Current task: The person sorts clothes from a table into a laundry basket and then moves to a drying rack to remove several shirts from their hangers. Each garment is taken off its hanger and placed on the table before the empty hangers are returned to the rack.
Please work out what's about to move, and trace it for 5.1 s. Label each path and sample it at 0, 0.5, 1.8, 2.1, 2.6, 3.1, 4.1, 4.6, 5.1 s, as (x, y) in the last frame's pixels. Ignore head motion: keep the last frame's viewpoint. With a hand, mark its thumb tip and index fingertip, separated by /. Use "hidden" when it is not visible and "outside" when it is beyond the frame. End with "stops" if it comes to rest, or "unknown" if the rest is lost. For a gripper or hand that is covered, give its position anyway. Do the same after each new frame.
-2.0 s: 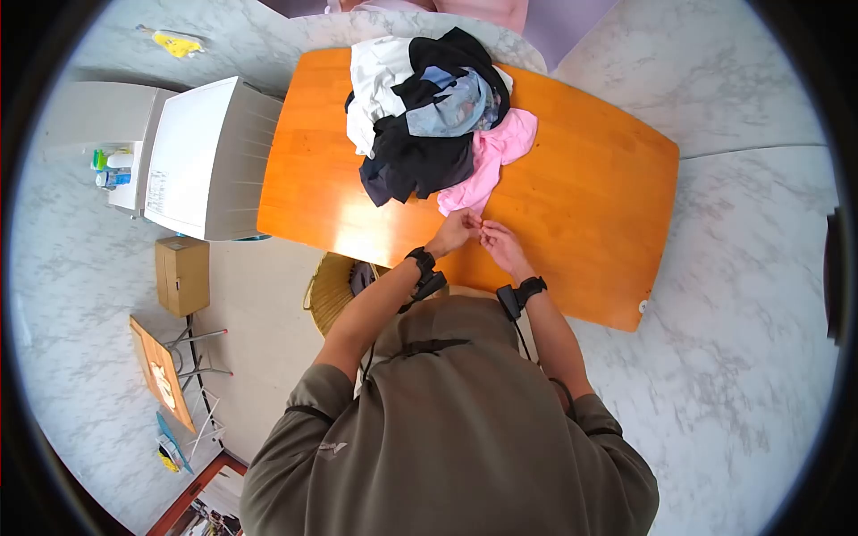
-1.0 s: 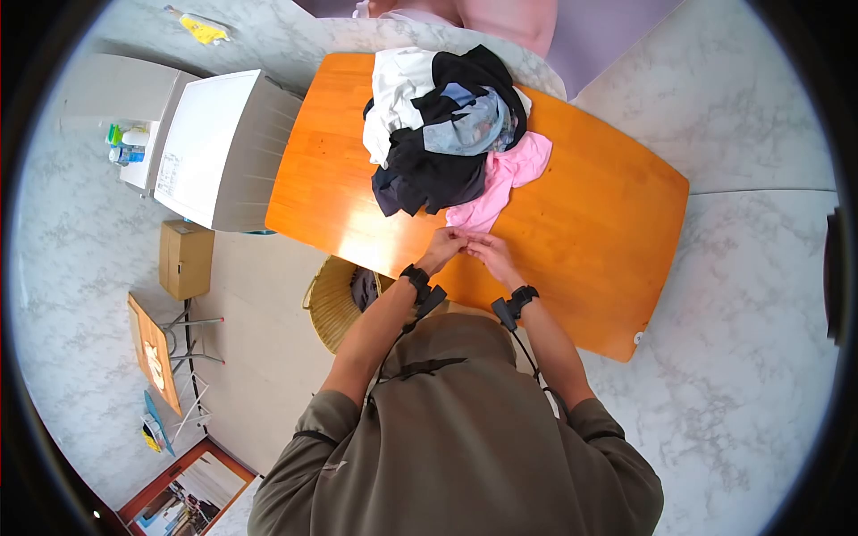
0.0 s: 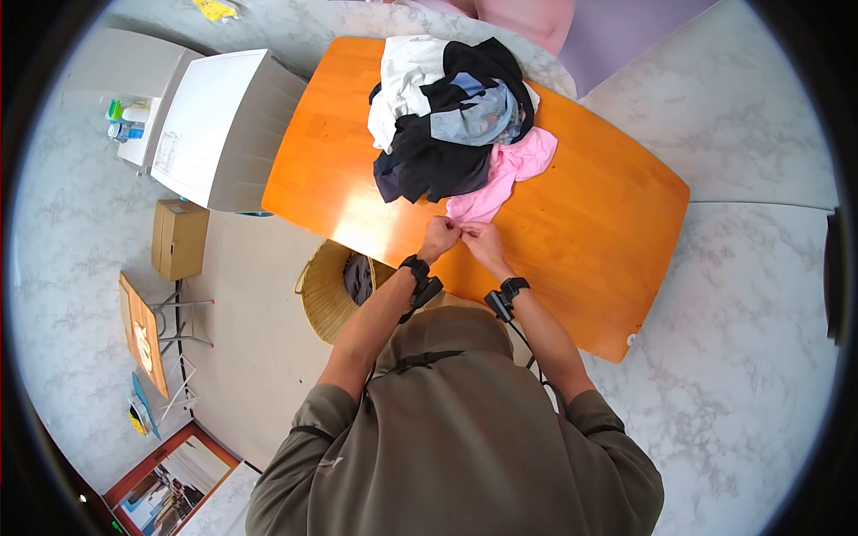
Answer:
light pink garment: (501, 174) (506, 175) (510, 172) (496, 178) (387, 231) (316, 286) (355, 278) stops
pile of dark, blue and white clothes: (449, 117) (449, 117) (449, 117) (449, 117) (449, 117) (449, 117) (453, 158) (460, 151) (443, 172)
left hand: (457, 230)/(456, 230) (438, 239)/(441, 233) (441, 228)/(436, 189) (430, 218)/(429, 197) (286, 268)/(273, 227) (252, 321)/(254, 315) (413, 239)/(385, 197) (415, 212)/(392, 181) (402, 235)/(395, 210)
right hand: (463, 233)/(460, 226) (487, 210)/(507, 194) (409, 202)/(413, 195) (393, 229)/(394, 218) (441, 237)/(447, 222) (425, 207)/(443, 180) (417, 260)/(429, 259) (470, 189)/(482, 181) (458, 224)/(480, 185)

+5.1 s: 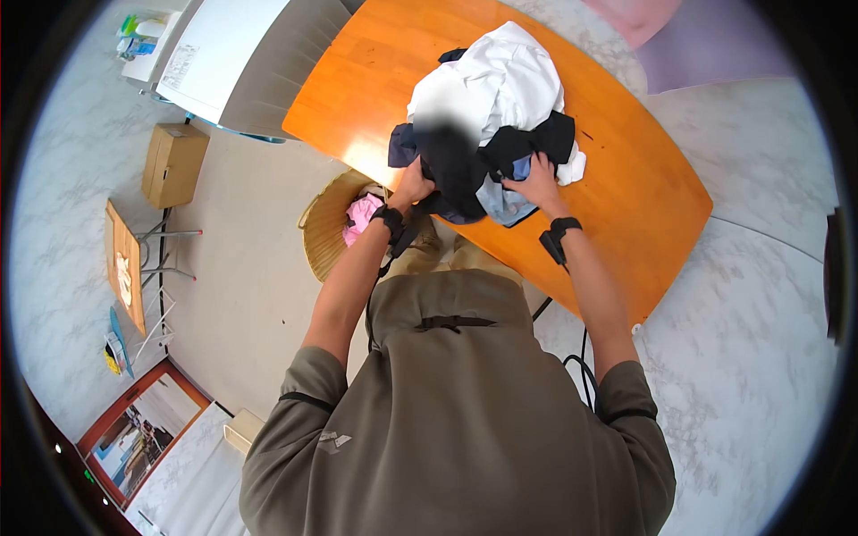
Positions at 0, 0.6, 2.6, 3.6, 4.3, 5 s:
pile of dark, blue and white clothes: (485, 127) (456, 137) (391, 211) (405, 238) (365, 224) (365, 224)
left hand: (445, 182)/(442, 155) (430, 165)/(423, 155) (321, 276)/(321, 277) (356, 244)/(360, 231) (343, 264)/(342, 261) (331, 284)/(331, 282)
right hand: (505, 182)/(533, 149) (483, 170)/(478, 160) (400, 217)/(404, 207) (338, 266)/(332, 241) (398, 224)/(402, 212) (419, 185)/(420, 184)

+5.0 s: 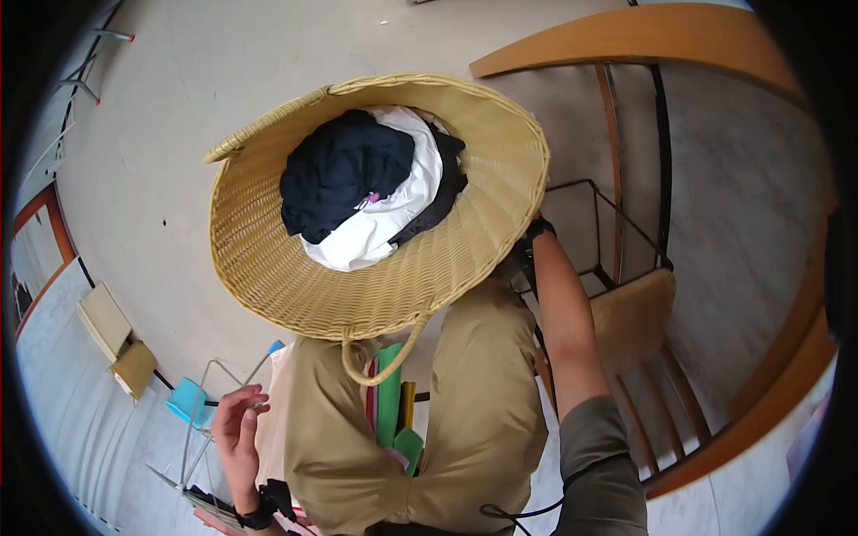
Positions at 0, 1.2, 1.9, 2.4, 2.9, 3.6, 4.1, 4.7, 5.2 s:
white garment: hidden (559, 492) hidden outside stops
left hand: (253, 408)/(254, 393) outside unknown
right hand: (500, 181)/(500, 178) outside outside (522, 535)/(525, 525) (479, 526)/(479, 519) outside outside (294, 533)/outside (294, 529)/(295, 525)

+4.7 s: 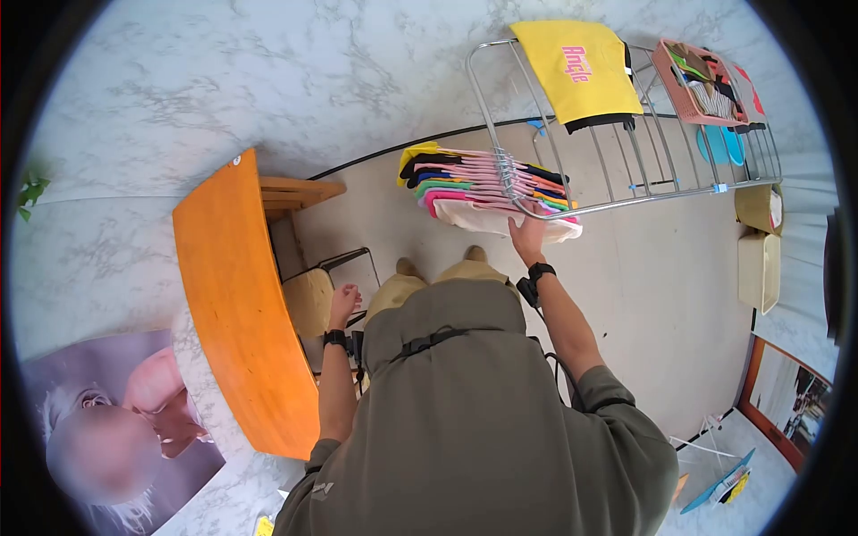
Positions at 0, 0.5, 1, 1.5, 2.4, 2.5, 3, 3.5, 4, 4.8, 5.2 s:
cream shirt: (496, 221) (495, 227) (428, 225) (346, 240) (276, 282) (267, 286) (267, 300) (253, 341) (267, 348) (277, 359) (272, 363)
pink plastic hanger: (507, 208) (509, 216) (456, 229) (376, 224) (318, 265) (304, 271) (299, 266) (272, 290) (262, 301) (277, 330) (288, 322)
left hand: (356, 286)/(357, 287) (354, 279)/(356, 278) (364, 254)/(346, 228) (299, 241)/(273, 218) (235, 292)/(210, 278) (225, 297)/(199, 285) (210, 323)/(209, 312) (213, 386)/(208, 380) (239, 398)/(235, 392) (247, 403)/(249, 399) (241, 396)/(239, 394)
right hand: (512, 219)/(520, 202) (509, 221)/(511, 216) (454, 238)/(453, 230) (350, 267)/(337, 250) (270, 318)/(255, 304) (270, 324)/(254, 312) (246, 314)/(250, 314) (224, 336)/(229, 340) (211, 346)/(221, 338) (228, 367)/(235, 361) (236, 365)/(233, 363)

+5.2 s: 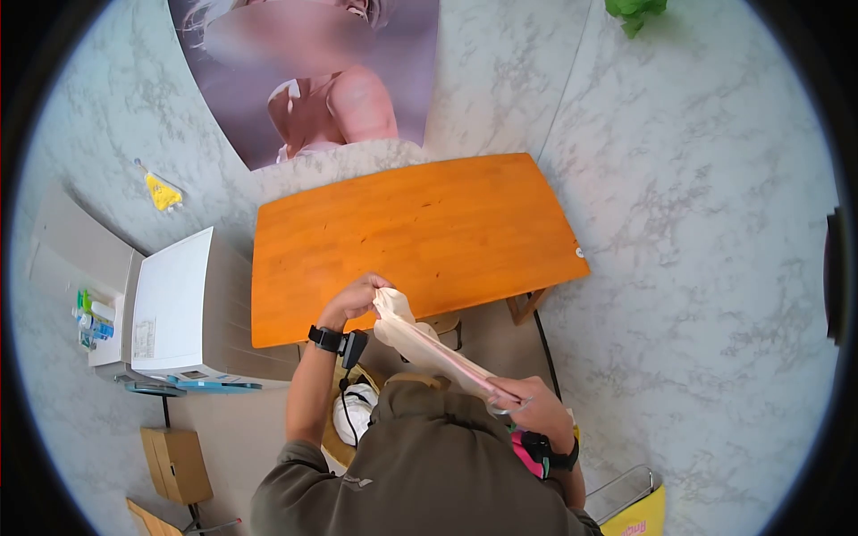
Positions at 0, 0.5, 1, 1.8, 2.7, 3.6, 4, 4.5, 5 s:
cream shirt: (426, 346) (425, 351) (431, 342) (479, 364) (484, 348) (377, 162) (430, 228) stops
pink plastic hanger: (477, 378) (469, 372) (469, 360) (492, 299) (677, 311) (619, 353) (552, 403) (521, 483) (512, 497)
left hand: (386, 298)/(391, 299) (387, 296)/(391, 294) (371, 286)/(377, 280) (458, 350)/(478, 331) (460, 346)/(471, 330) (371, 162)/(369, 144) (489, 294)/(497, 278) (527, 446)/(523, 444) (518, 469)/(517, 466)
right hand: (495, 393)/(489, 379) (490, 396)/(481, 381) (492, 378)/(484, 373) (523, 350)/(512, 354) (696, 373)/(670, 353) (641, 377)/(619, 386) (565, 423)/(558, 424) (526, 502)/(526, 504) (518, 514)/(522, 516)

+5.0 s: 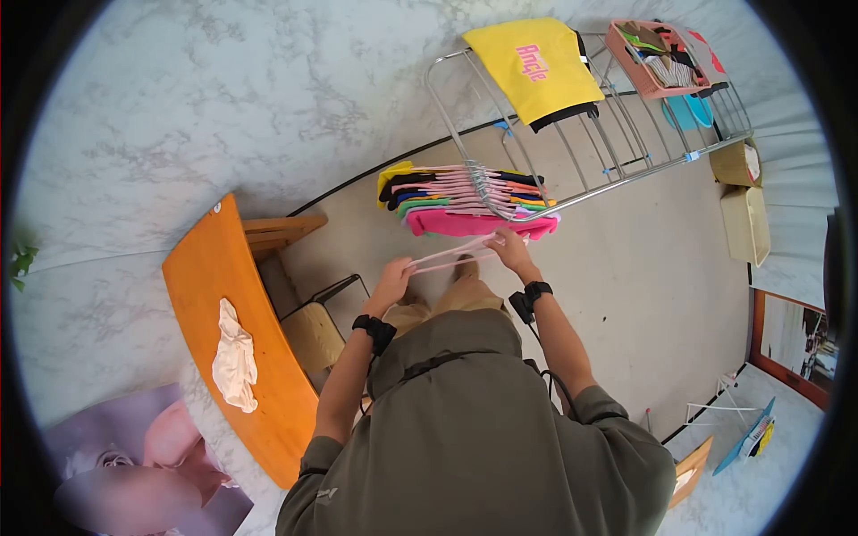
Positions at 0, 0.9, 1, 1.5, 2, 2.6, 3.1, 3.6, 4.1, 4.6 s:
pink plastic hanger: (466, 251) (480, 226) (477, 225) (477, 225) (477, 225) (477, 225) hidden hidden hidden hidden
hot pink shirt: (472, 224) (472, 224) (472, 224) (462, 230) (399, 246) (309, 278) (267, 318) (231, 340) (220, 392) (205, 425)
pink plastic hanger: (480, 210) (480, 210) (476, 210) (475, 215) (411, 227) (304, 262) (265, 288) (286, 292) (298, 304) (293, 269)
left hand: (413, 268)/(410, 268) (383, 284)/(383, 277) (380, 285)/(380, 278) (372, 288)/(370, 279) (357, 270)/(335, 254) (265, 301)/(252, 300) (244, 345)/(241, 338) (207, 371)/(206, 366) (180, 444)/(173, 441) (177, 413)/(173, 411)
right hand: (486, 243)/(495, 232) (471, 221)/(472, 218) (474, 210)/(473, 211) (475, 206)/(469, 209) (397, 225)/(393, 228) (278, 281)/(277, 280) (238, 298)/(239, 299) (217, 284)/(223, 298) (246, 307)/(258, 318) (249, 270)/(252, 281)

